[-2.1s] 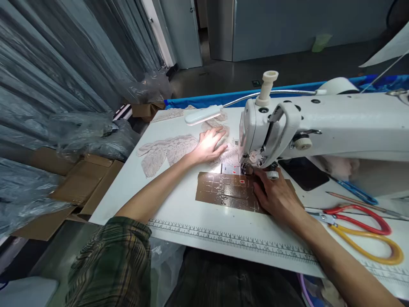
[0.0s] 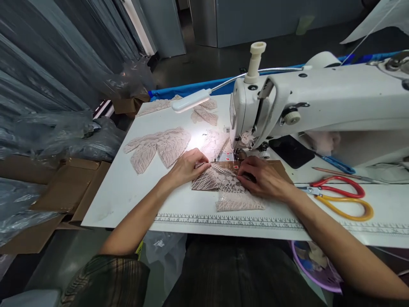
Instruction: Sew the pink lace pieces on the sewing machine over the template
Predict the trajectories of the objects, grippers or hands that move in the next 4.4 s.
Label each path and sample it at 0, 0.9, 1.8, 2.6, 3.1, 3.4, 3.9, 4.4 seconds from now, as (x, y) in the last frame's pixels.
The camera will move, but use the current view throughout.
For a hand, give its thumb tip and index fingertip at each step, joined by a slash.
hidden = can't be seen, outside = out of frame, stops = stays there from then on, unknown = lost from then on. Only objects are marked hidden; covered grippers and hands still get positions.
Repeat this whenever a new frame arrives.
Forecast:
pink lace piece: (227, 182) (238, 183) (226, 185) (217, 181) stops
left hand: (209, 166)/(205, 165) (219, 169)/(222, 156) (208, 160)/(222, 164) (215, 175)/(212, 159) (216, 174)/(211, 158) (217, 175)/(213, 160) (215, 179)/(209, 151) (219, 206)/(216, 205)
right hand: (239, 179)/(239, 177) (255, 171)/(252, 164) (229, 165)/(226, 162) (238, 175)/(229, 165) (238, 176)/(229, 170) (239, 176)/(229, 169) (240, 177)/(230, 168) (240, 178)/(229, 173)

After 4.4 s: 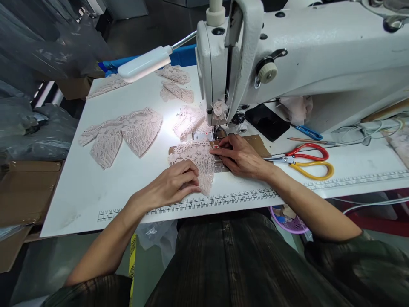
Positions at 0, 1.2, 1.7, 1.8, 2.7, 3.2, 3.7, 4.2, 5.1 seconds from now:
pink lace piece: (196, 163) (196, 162) (201, 169) (201, 170) (204, 162) (205, 163) (206, 163) (208, 159) (204, 146)
left hand: (200, 190)/(198, 189) (200, 182)/(197, 184) (209, 161)/(211, 149) (209, 162)/(209, 148) (210, 152)/(213, 139) (211, 153)/(213, 140) (210, 154)/(214, 148) (211, 148)/(214, 142) (200, 137)/(203, 131)
right hand: (220, 159)/(209, 155) (222, 166)/(208, 165) (221, 167)/(207, 163) (221, 166)/(207, 163) (222, 159)/(211, 153) (222, 158)/(210, 153) (223, 158)/(213, 153) (220, 153)/(212, 145) (227, 148)/(218, 139)

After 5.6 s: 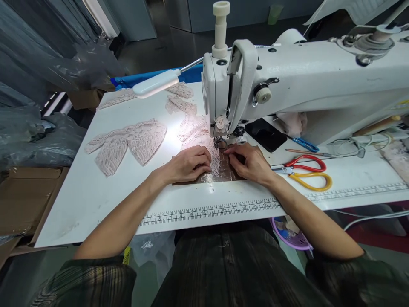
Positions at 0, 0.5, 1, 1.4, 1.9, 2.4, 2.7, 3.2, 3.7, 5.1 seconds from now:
pink lace piece: (208, 151) (205, 147) (206, 144) (206, 145) (204, 147) (205, 149) (202, 146) (202, 142) (201, 138) (201, 135)
left hand: (211, 169)/(208, 172) (211, 165)/(208, 169) (207, 159)/(210, 161) (209, 166)/(211, 169) (211, 170)/(211, 173) (210, 173)/(210, 174) (210, 175)/(213, 173) (214, 172)/(214, 165) (214, 169)/(214, 159) (214, 169)/(214, 149)
right hand: (232, 158)/(223, 156) (218, 181)/(216, 170) (224, 159)/(223, 158) (226, 159)/(218, 154) (224, 162)/(215, 154) (226, 167)/(213, 164) (225, 165)/(214, 160) (223, 160)/(215, 153) (223, 161)/(215, 155) (227, 157)/(223, 154)

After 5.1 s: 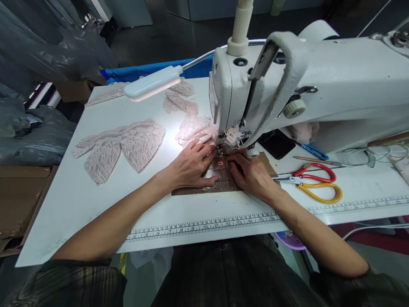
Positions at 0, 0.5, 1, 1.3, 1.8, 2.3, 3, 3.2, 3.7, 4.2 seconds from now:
pink lace piece: (194, 127) (194, 127) (194, 127) (194, 127) (194, 127) (194, 127) (194, 127) (189, 121) (176, 107) (176, 107)
pink lace piece: (204, 140) (203, 138) (202, 139) (202, 138) (202, 138) (202, 137) (201, 136) (203, 135) (202, 135) (193, 137)
left hand: (218, 178)/(217, 155) (218, 178)/(218, 156) (219, 178)/(218, 154) (218, 179)/(217, 155) (218, 178)/(218, 156) (218, 178)/(217, 155) (216, 165)/(216, 147) (209, 140)/(207, 137) (198, 120)/(200, 119) (140, 136)/(138, 120)
right hand: (232, 165)/(227, 161) (233, 164)/(227, 160) (236, 162)/(231, 159) (233, 157)/(233, 160) (238, 147)/(235, 156) (237, 149)/(235, 155) (237, 161)/(234, 156) (235, 161)/(234, 156) (235, 165)/(232, 160) (235, 169)/(231, 159)

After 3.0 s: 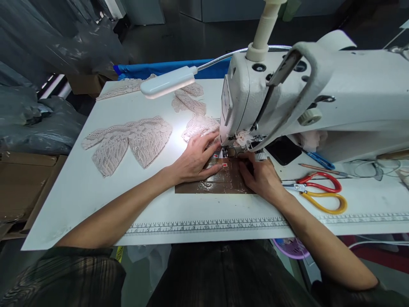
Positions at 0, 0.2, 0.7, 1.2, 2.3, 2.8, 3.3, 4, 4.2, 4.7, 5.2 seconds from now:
pink lace piece: (199, 125) (195, 119) (185, 106) stops
pink lace piece: (208, 136) (209, 135) (208, 136) (200, 136) stops
pink lace piece: (130, 142) (130, 142) (130, 142) (130, 142) (129, 145) (189, 181) (200, 189) (218, 231) (217, 183) (226, 176) (225, 174)
left hand: (220, 166)/(222, 148) (215, 140)/(213, 138) (206, 120)/(207, 119) (148, 132)/(147, 116) (109, 146)/(110, 147) (216, 230)/(223, 212) (195, 167)/(193, 165) (200, 222)/(200, 200) (204, 174)/(203, 159) (219, 189)/(217, 173) (217, 184)/(219, 166)
right hand: (242, 163)/(238, 158) (240, 163)/(239, 158) (240, 168)/(236, 162) (239, 171)/(236, 162) (237, 171)/(233, 162) (236, 167)/(235, 163) (229, 177)/(224, 176) (257, 220)/(234, 205) (245, 173)/(239, 173) (243, 162)/(247, 166) (245, 157)/(245, 161)

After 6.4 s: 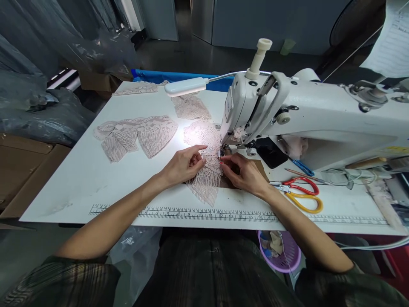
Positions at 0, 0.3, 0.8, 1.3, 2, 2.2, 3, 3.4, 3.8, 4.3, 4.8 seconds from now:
left hand: (207, 162)/(208, 150) (207, 154)/(205, 149) (205, 161)/(202, 145) (202, 162)/(199, 149) (201, 199)/(204, 191) (204, 197)/(203, 197) (204, 198)/(202, 202) (205, 197)/(204, 199) (207, 197)/(207, 198) (206, 205)/(210, 198) (204, 196)/(208, 195)
right hand: (223, 168)/(220, 164) (218, 168)/(222, 173) (229, 168)/(220, 164) (224, 170)/(213, 161) (223, 168)/(214, 160) (221, 166)/(213, 157) (220, 167)/(212, 159) (227, 168)/(216, 161) (226, 172)/(215, 169) stops

